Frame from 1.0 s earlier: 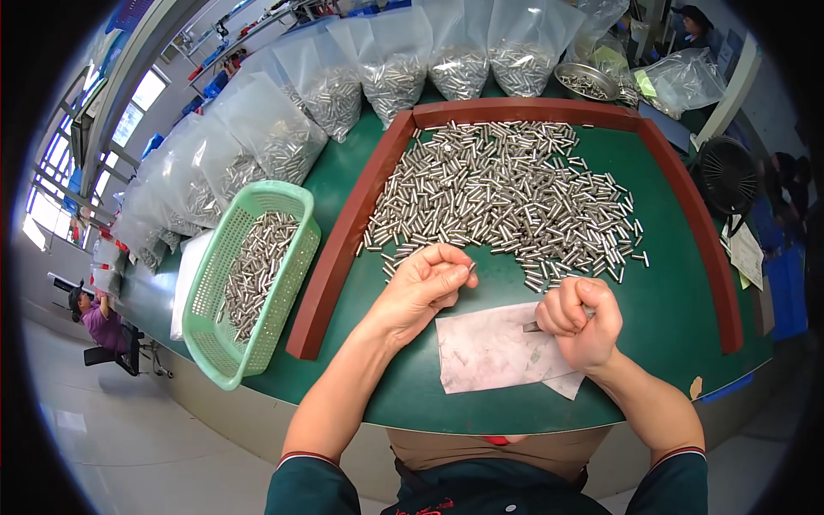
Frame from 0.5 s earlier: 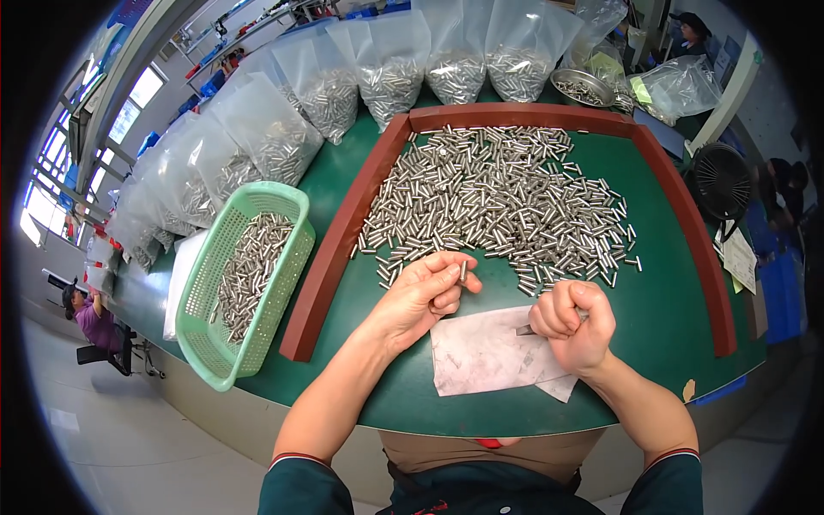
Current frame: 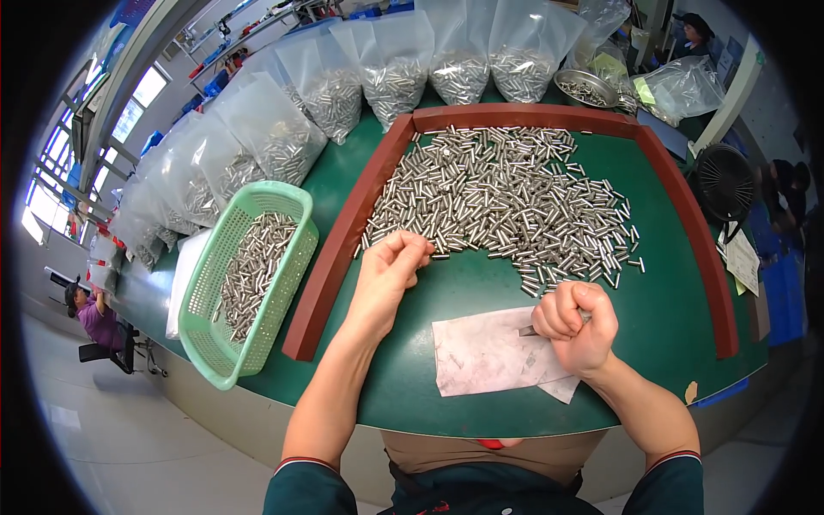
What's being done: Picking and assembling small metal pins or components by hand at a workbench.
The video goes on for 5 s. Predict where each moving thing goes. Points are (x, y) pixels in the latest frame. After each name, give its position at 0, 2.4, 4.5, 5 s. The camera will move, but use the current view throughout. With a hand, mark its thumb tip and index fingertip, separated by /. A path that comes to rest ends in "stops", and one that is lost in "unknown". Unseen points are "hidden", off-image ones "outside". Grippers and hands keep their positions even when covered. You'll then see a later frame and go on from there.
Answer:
small steel pin: hidden hidden (432, 251) (463, 262)
left hand: (419, 241)/(425, 253) (442, 266)/(437, 272) (424, 250)/(414, 256) (455, 263)/(460, 261)

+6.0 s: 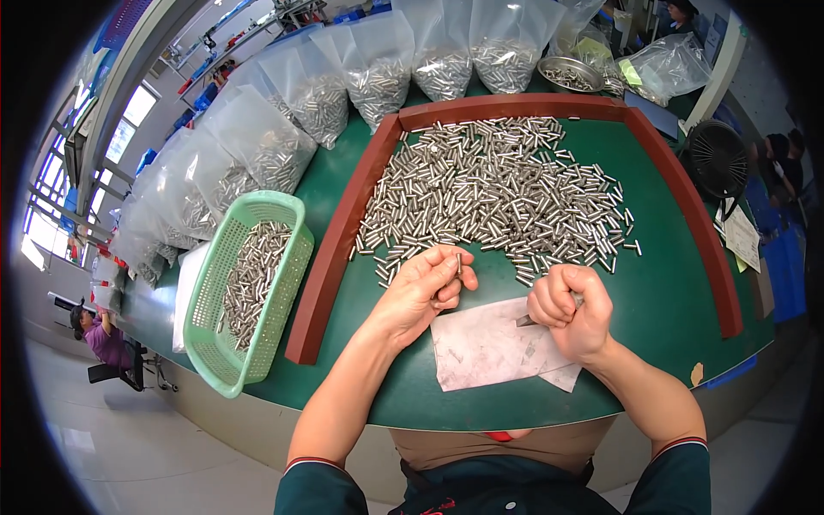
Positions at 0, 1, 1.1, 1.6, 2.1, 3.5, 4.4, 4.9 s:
small steel pin: (458, 264) (499, 320) (498, 320) (498, 318) (452, 266) hidden hidden hidden
small steel pin: hidden hidden hidden hidden hidden (456, 252) (467, 269) (471, 275)
left hand: (455, 259)/(466, 261) (488, 324)/(480, 323) (487, 324)/(479, 323) (489, 321)/(480, 320) (446, 264)/(449, 274) (447, 254)/(454, 254) (461, 275)/(459, 263) (465, 279)/(463, 268)

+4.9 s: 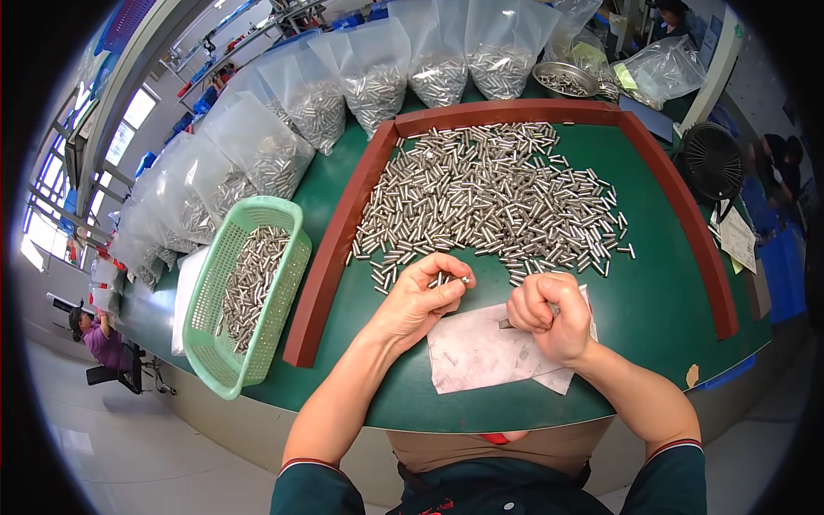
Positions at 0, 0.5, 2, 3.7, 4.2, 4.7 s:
small steel pin: (465, 281) (492, 324) (459, 282) hidden hidden hidden
left hand: (459, 285)/(457, 275) (486, 328)/(480, 322) (451, 275)/(463, 277) (457, 273)/(456, 270) (468, 282)/(464, 274) (460, 271)/(464, 273)

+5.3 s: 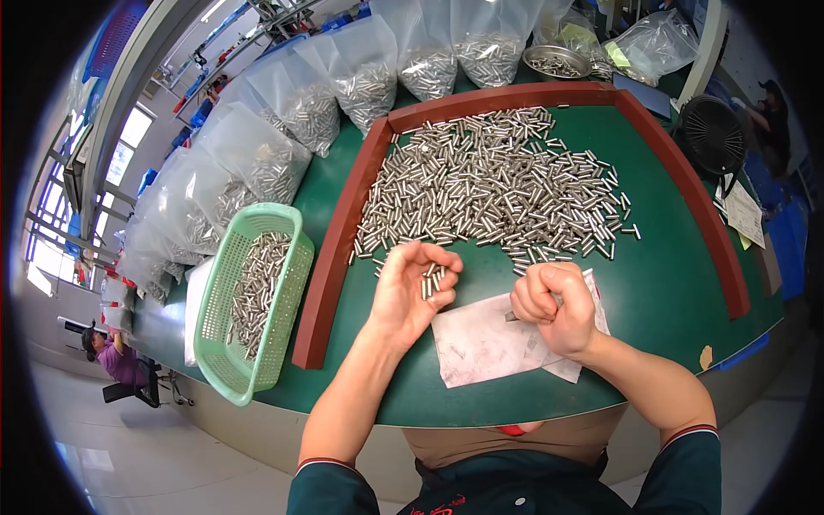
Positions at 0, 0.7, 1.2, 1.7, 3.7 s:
handful of steel pins: (433, 279) hidden hidden (443, 293) (425, 283)
left hand: (416, 243)/(437, 259) (450, 269)/(448, 268) (453, 267)/(459, 262) (447, 256)/(466, 257) (415, 240)/(435, 267)

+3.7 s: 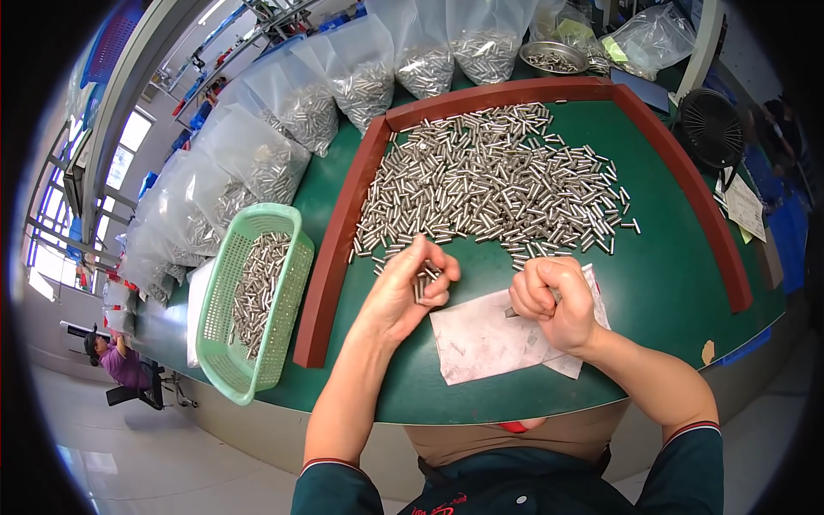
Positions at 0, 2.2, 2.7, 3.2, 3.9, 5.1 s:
small steel pin: hidden hidden (404, 273) (404, 273) (460, 263) hidden
left hand: (414, 236)/(435, 263) (437, 248)/(453, 260) (238, 248)/(228, 259) (395, 271)/(397, 260) (453, 263)/(459, 260) (391, 264)/(381, 264)

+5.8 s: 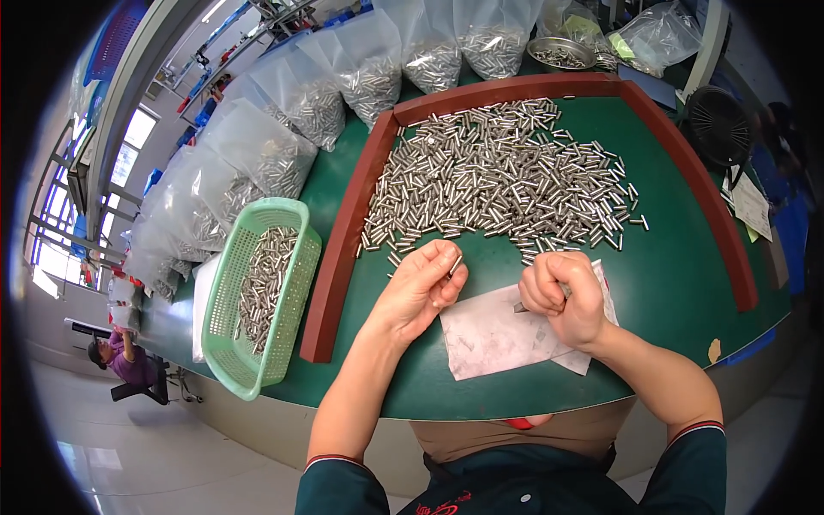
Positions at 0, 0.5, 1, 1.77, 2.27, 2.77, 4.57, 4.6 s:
small steel pin: (456, 265) (471, 263) (474, 271) (502, 296) (510, 306) (510, 306) hidden hidden
left hand: (447, 250)/(451, 260) (464, 266)/(470, 259) (468, 276)/(468, 263) (495, 295)/(493, 296) (503, 311)/(493, 306) (501, 312)/(491, 309) (390, 237)/(387, 242) (395, 243)/(389, 245)
right hand: (547, 261)/(561, 301) (545, 263)/(561, 300) (545, 263)/(562, 299) (567, 253)/(575, 296) (562, 262)/(571, 306) (559, 263)/(570, 304) (553, 267)/(565, 304) (553, 266)/(565, 303)

